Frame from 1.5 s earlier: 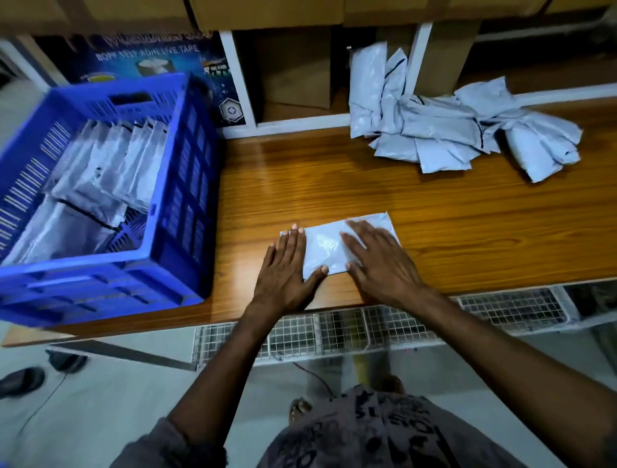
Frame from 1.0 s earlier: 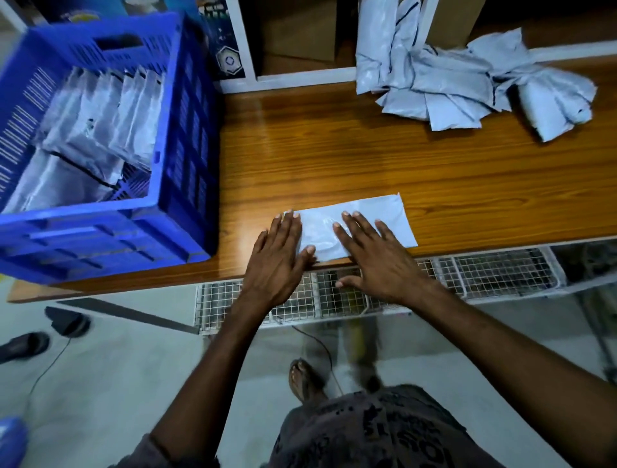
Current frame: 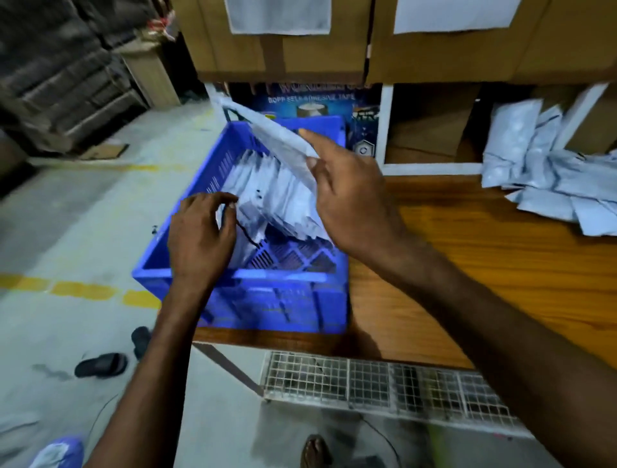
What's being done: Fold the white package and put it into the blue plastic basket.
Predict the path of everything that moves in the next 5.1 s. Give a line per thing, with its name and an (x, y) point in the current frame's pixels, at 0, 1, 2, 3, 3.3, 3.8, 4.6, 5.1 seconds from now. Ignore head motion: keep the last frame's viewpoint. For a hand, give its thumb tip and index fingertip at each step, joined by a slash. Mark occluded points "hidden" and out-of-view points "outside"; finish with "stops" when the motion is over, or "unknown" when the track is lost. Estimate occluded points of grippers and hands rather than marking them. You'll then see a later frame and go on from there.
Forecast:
white plastic mailer package: (284, 147) (241, 248) (234, 245) (255, 240) stops
white plastic mailer package: (586, 161) (586, 161) (586, 161) (586, 161) (586, 161) (585, 173) (536, 284) (494, 310)
left hand: (231, 207)/(233, 201) (202, 215)/(208, 213) (201, 212)/(211, 210) (522, 276)/(517, 268) (566, 280)/(541, 255) (575, 261)/(545, 234) (441, 275)/(440, 265) (490, 298)/(473, 285)
right hand: (315, 165)/(304, 130) (240, 235)/(245, 249) (250, 264)/(243, 212) (544, 270)/(534, 255) (609, 225)/(616, 212) (601, 149)/(612, 141) (561, 278)/(552, 261) (519, 305)/(508, 279)

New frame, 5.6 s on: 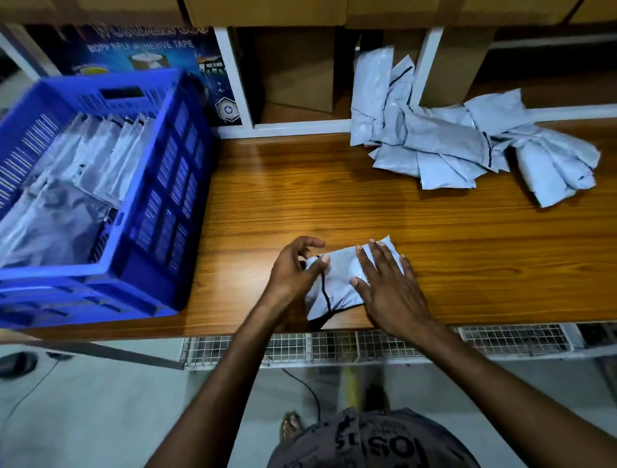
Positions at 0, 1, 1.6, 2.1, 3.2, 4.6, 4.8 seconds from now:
white plastic mailer package: (349, 277) (346, 275) (350, 281) (344, 291) (346, 270) (339, 265) (338, 263)
left hand: (327, 257)/(322, 244) (335, 287)/(325, 259) (341, 314)/(324, 269) (304, 282)/(299, 264) (328, 274)/(319, 242) (326, 276)/(319, 254) (331, 282)/(321, 243)
right hand: (356, 276)/(362, 245) (350, 289)/(362, 249) (367, 321)/(370, 268) (400, 282)/(395, 267) (361, 266)/(375, 235) (347, 278)/(353, 249) (344, 281)/(350, 244)

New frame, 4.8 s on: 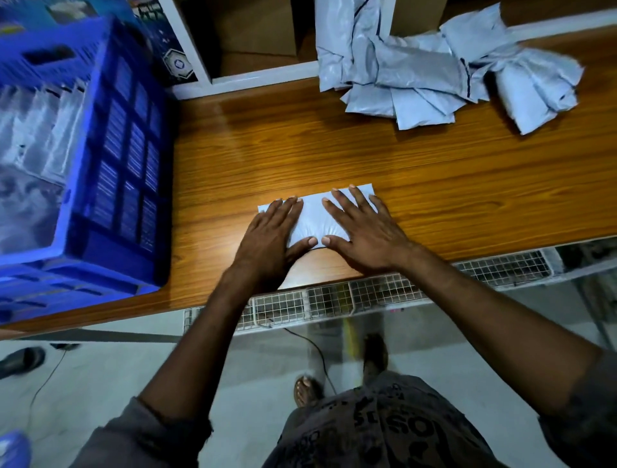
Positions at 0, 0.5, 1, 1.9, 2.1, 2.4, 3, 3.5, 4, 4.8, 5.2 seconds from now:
white plastic mailer package: (317, 217) (319, 229) (336, 259) outside outside (37, 212) (18, 219) outside (12, 213) stops
left hand: (312, 237)/(297, 200) (300, 264)/(269, 214) (239, 280)/(238, 267) outside outside outside outside outside outside (386, 173)/(367, 149) (384, 170)/(365, 147)
right hand: (325, 235)/(328, 197) (338, 245)/(360, 194) (332, 299)/(316, 256) outside outside (13, 218)/(30, 222) (41, 255)/outside (21, 239)/outside (91, 188)/(88, 163) (407, 74)/(423, 52) (407, 82)/(413, 45)

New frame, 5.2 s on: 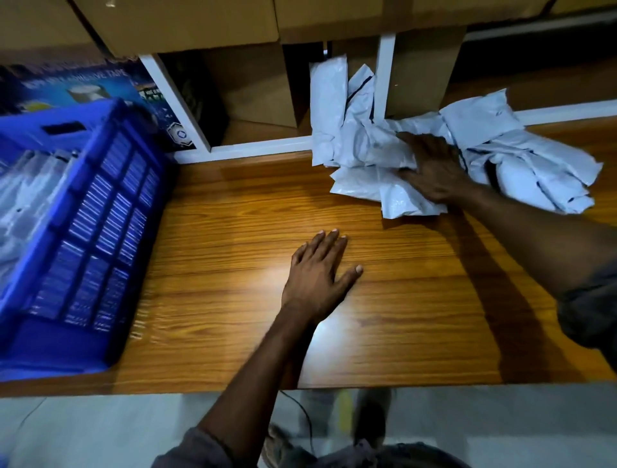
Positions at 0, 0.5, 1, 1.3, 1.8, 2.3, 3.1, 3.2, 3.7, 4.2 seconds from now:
white plastic mailer package: (415, 156) (348, 206) (286, 321) (295, 313) (291, 313) (293, 312) (267, 348) (273, 334) (286, 312) (284, 316)
left hand: (357, 264)/(343, 234) (294, 287)/(290, 259) (180, 309)/(185, 292) (253, 335)/(253, 306) (252, 335)/(250, 303) (252, 336)/(238, 299) (178, 362)/(178, 344) (183, 342)/(188, 326) (257, 332)/(251, 298) (255, 339)/(236, 298)
right hand: (394, 170)/(402, 133) (341, 226)/(342, 191) (245, 334)/(255, 289) (261, 325)/(272, 289) (267, 322)/(274, 285) (305, 318)/(325, 276) (295, 358)/(302, 321) (296, 337)/(303, 293) (271, 332)/(284, 294) (296, 327)/(317, 282)

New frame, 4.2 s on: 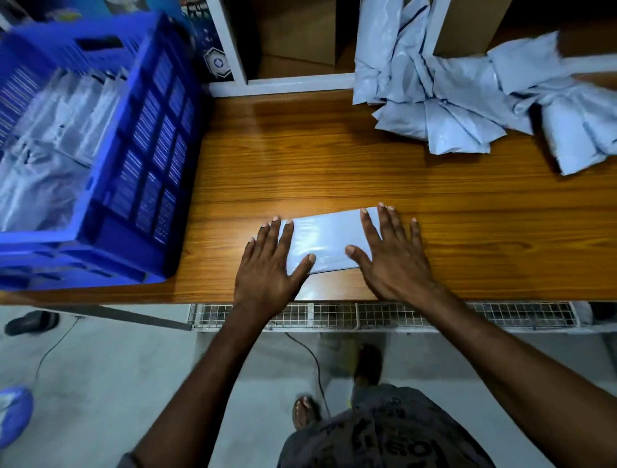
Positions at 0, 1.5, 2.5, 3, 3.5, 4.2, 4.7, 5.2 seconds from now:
white plastic mailer package: (330, 241) (18, 212) (65, 197) (41, 197) (57, 188) stops
left hand: (308, 256)/(287, 221) outside outside outside outside (364, 196)/(366, 189) (507, 220)/(509, 184) (514, 202)/(515, 174)
right hand: (349, 244)/(367, 207) (96, 247)/(26, 182) (92, 231)/(41, 177) (69, 228)/outside (44, 177)/(39, 157) (385, 194)/(380, 178) (584, 112)/(595, 108) (565, 58)/(588, 52)

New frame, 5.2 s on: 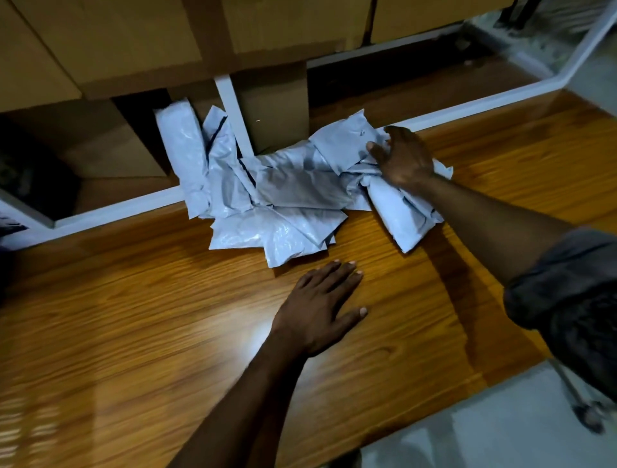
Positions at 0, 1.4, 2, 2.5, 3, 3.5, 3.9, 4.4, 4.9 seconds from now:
small white plastic mailer package: (345, 141) (256, 359) (178, 445) (191, 436) (198, 421) outside outside (181, 426) (178, 425)
left hand: (363, 305)/(358, 268) (240, 402)/(249, 378) (143, 454)/(139, 432) (182, 460)/(171, 411) (187, 453)/(174, 404) outside outside (177, 456)/(167, 405) outside/(143, 414)
right hand: (368, 142)/(389, 128) (278, 394)/(263, 381) (205, 449)/(189, 408) (200, 437)/(211, 380) (204, 428)/(209, 371) outside outside/(190, 462) (201, 443)/(201, 388) (204, 445)/(198, 385)

